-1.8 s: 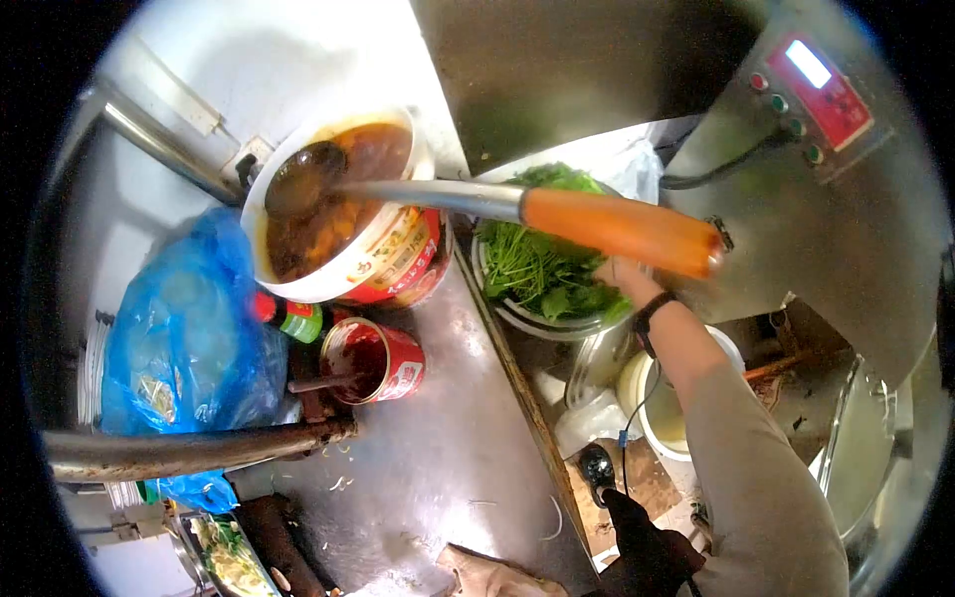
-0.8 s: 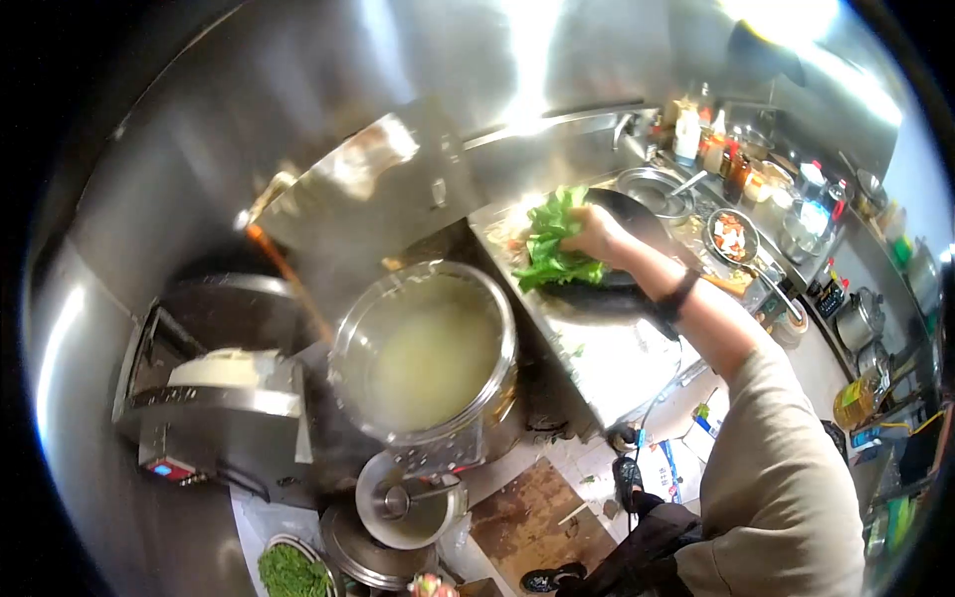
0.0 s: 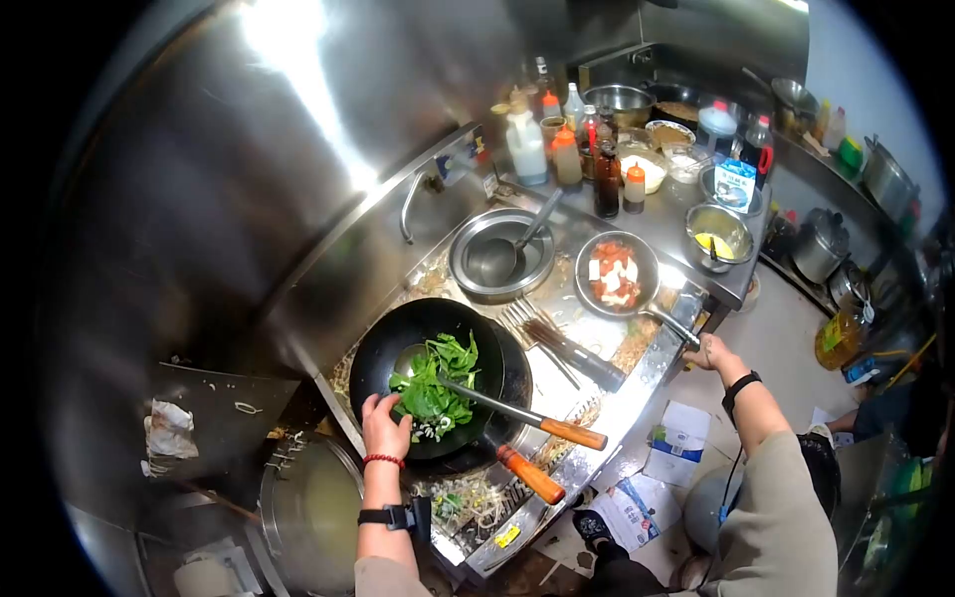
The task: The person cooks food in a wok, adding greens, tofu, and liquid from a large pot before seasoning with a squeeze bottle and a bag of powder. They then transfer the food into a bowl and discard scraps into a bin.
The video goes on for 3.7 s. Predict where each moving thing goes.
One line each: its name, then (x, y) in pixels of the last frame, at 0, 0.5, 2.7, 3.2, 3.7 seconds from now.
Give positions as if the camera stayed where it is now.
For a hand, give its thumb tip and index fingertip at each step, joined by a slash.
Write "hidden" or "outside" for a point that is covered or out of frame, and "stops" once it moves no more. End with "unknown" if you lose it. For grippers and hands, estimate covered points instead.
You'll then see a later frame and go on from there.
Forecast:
long-handled metal strainer: (630, 288) (545, 294) hidden (731, 108) (731, 108)
tofu and red meat pieces: (613, 275) (522, 270) hidden (418, 389) (418, 389)
left hand: (403, 409)/(397, 405) (400, 519)/(397, 512) unknown
right hand: (688, 355)/(695, 342) (648, 389)/(656, 388) unknown

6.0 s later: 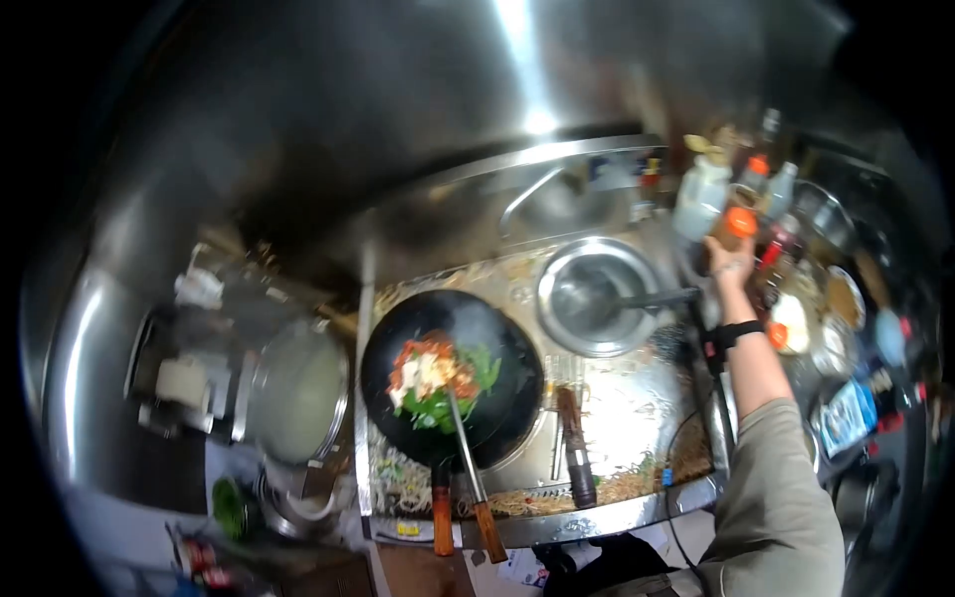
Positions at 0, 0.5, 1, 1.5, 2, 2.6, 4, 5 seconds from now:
bunch of leafy greens: (452, 391) (452, 391) (466, 438) (451, 401) (451, 380) stops
tofu and red meat pieces: (427, 369) (427, 369) (428, 439) (421, 391) (421, 367) stops
black wok with wooden handle: (445, 376) (445, 376) (439, 409) (443, 386) (440, 371) stops
long steel wok ladle with wooden grip: (467, 455) (484, 452) (533, 461) (496, 446) (632, 382) (763, 398) (755, 440) (780, 388)
small metal seasoning spoon: hidden hidden hidden hidden (831, 351) (811, 351) (790, 348) (825, 316)

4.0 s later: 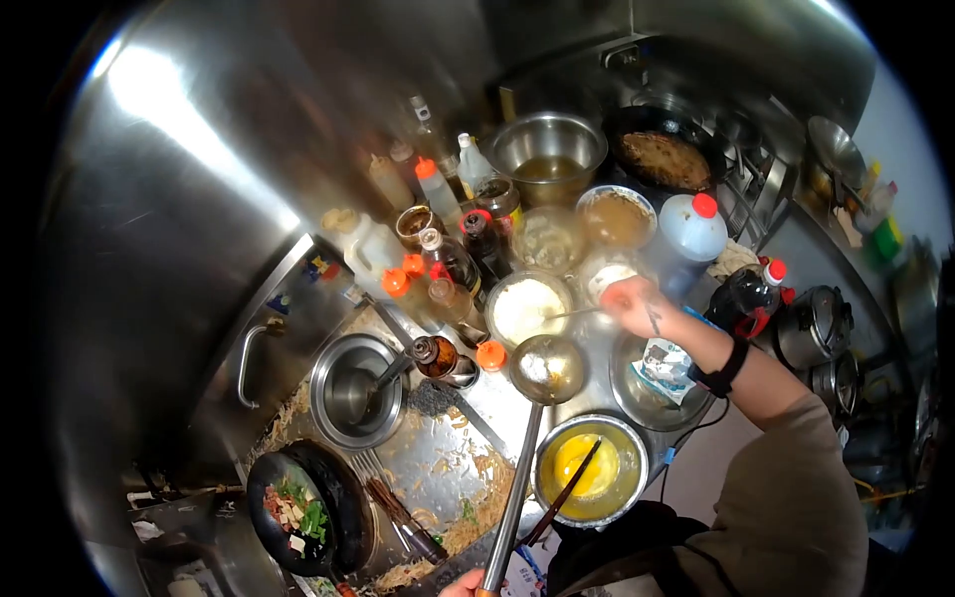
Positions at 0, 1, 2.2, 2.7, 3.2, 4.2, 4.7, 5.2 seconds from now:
bunch of leafy greens: (307, 510) (307, 510) (307, 510) (326, 533) (302, 496) (305, 468) stops
tofu and red meat pieces: (284, 510) (284, 510) (284, 510) (292, 547) (287, 521) stops
black wok with wooden handle: (291, 512) (291, 512) (291, 512) (301, 544) (300, 529) (297, 514) stops
long steel wok ladle with wooden grip: (521, 470) (528, 403) (350, 532) (364, 572) (342, 553) stops
small metal seasoning spoon: (573, 313) (622, 233) hidden hidden hidden hidden hidden hidden
deep metal water dipper: (369, 388) (369, 388) (369, 388) (369, 388) (369, 388) (284, 390) (249, 555) (265, 589)
left hand: outside/(499, 579) (527, 550)/(527, 514) outside outside outside outside outside outside
right hand: (605, 304)/(601, 305) (623, 243)/(621, 245) outside outside (355, 560)/(355, 538) (358, 436)/(361, 430) (263, 574)/(258, 565) outside

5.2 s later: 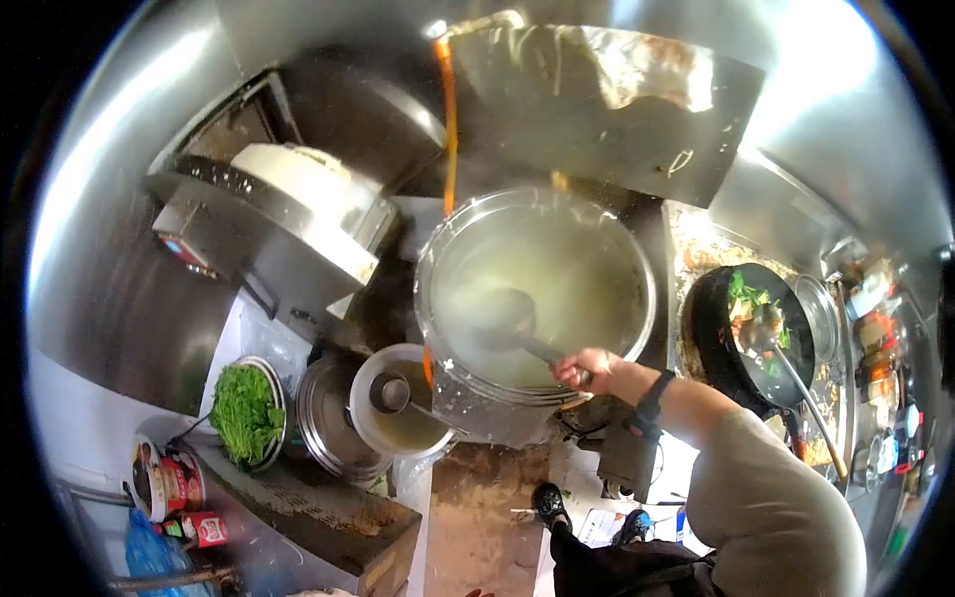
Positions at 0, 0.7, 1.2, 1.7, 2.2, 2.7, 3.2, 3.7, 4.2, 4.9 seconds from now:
bunch of leafy greens: (749, 303) (748, 294) (746, 287) (755, 291) (764, 295) (775, 300) stops
tofu and red meat pieces: (749, 321) (749, 321) (746, 323) (751, 341) stops
deep metal water dipper: (515, 331) (834, 323) (850, 334) (848, 301) (574, 335) (714, 326) (850, 335) (770, 296) (873, 324) (867, 353)
left hand: outside/(479, 592) (792, 497)/(783, 484) (803, 486)/(795, 481) (699, 551)/(703, 540) (519, 596)/(520, 587) (515, 563)/(519, 555) (611, 535)/(611, 530) (584, 526)/(583, 517) (620, 550)/(616, 541) (697, 575)/(689, 568)
right hand: (564, 371)/(562, 372) (861, 400)/(857, 395) (863, 396)/(862, 395) (866, 390)/(875, 362) (614, 362)/(611, 357) (780, 410)/(774, 409) (860, 409)/(862, 392) (810, 402)/(813, 372) (882, 398)/(888, 372) (834, 458)/(834, 439)

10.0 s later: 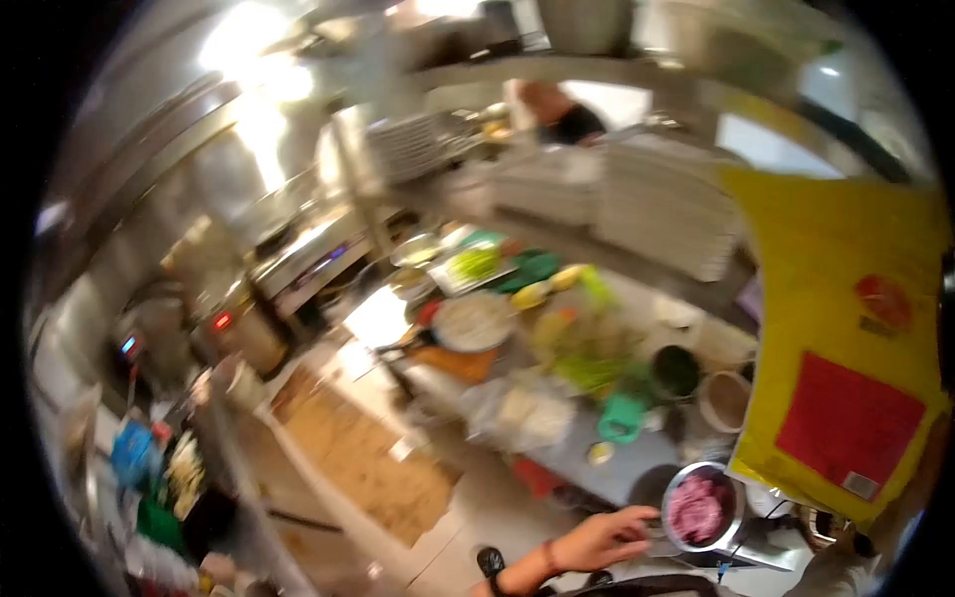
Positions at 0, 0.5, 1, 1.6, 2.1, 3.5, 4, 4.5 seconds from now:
yellow seasoning bag with red label: (839, 343) (289, 327) (231, 308) (215, 238) (238, 219) (246, 225) stops
left hand: (637, 549)/(651, 514) (283, 393)/(291, 387) (218, 332)/(216, 331) (208, 259)/(206, 260) (227, 230)/(225, 231) (235, 232)/(234, 235) stops
right hand: (920, 397)/(916, 379) (310, 352)/(313, 345) (263, 273)/(278, 259) (251, 210)/(255, 208) (291, 209)/(292, 204) (289, 214)/(292, 216) (289, 212)/(291, 214) (289, 209)/(290, 209)

